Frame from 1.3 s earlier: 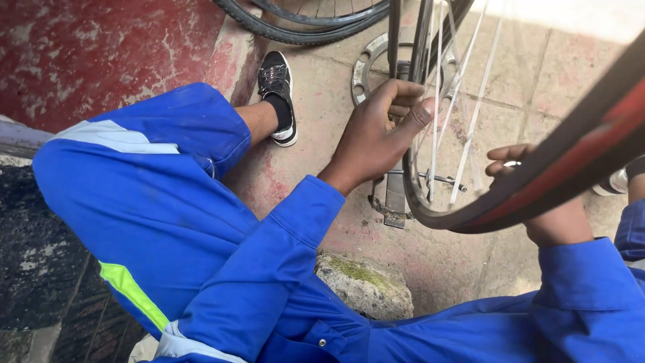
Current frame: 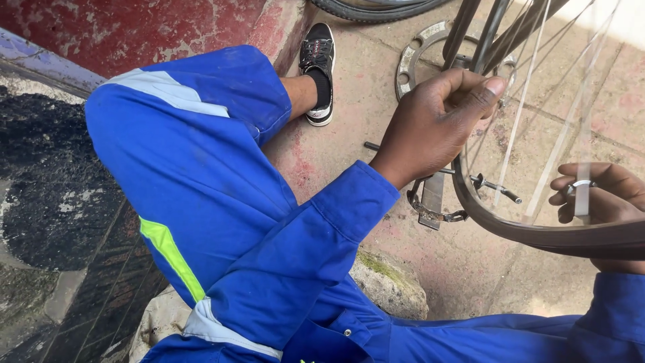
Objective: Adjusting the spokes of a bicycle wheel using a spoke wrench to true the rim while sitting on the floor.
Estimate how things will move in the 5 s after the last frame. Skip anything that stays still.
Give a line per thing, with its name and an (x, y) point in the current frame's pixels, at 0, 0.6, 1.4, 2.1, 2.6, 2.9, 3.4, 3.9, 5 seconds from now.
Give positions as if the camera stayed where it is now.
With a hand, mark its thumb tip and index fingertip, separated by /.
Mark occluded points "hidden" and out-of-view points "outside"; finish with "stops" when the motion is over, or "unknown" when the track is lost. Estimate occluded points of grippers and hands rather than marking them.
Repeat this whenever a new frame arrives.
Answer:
spoked bicycle wheel: (559, 121) (554, 120) (549, 119) (545, 120) (547, 122) (554, 123) (553, 124) (551, 123) (538, 119)
left hand: (494, 94)/(493, 96) (484, 104)/(482, 107) (534, 93)/(567, 86) (556, 115)/(589, 107) (549, 123)/(569, 120) (495, 115)/(513, 118) (475, 107)/(476, 82) (544, 127)/(543, 100) (560, 112)/(578, 106)

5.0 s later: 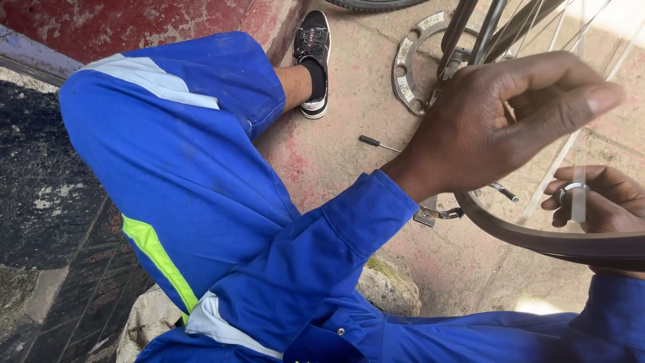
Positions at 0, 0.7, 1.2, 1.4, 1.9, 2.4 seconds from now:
spoked bicycle wheel: (559, 121) (554, 119) (563, 122) (563, 121) (541, 118) (552, 120)
left hand: (588, 115)/(601, 109) (575, 89)/(575, 43) (544, 131)/(522, 115) (544, 126)/(527, 150) (619, 107)/(641, 83) (557, 85)/(573, 117)
right hand: (575, 192)/(568, 175) (576, 194)/(571, 173) (565, 188)/(564, 177) (566, 191)/(561, 176) (553, 183)/(551, 173) (557, 187)/(557, 180)

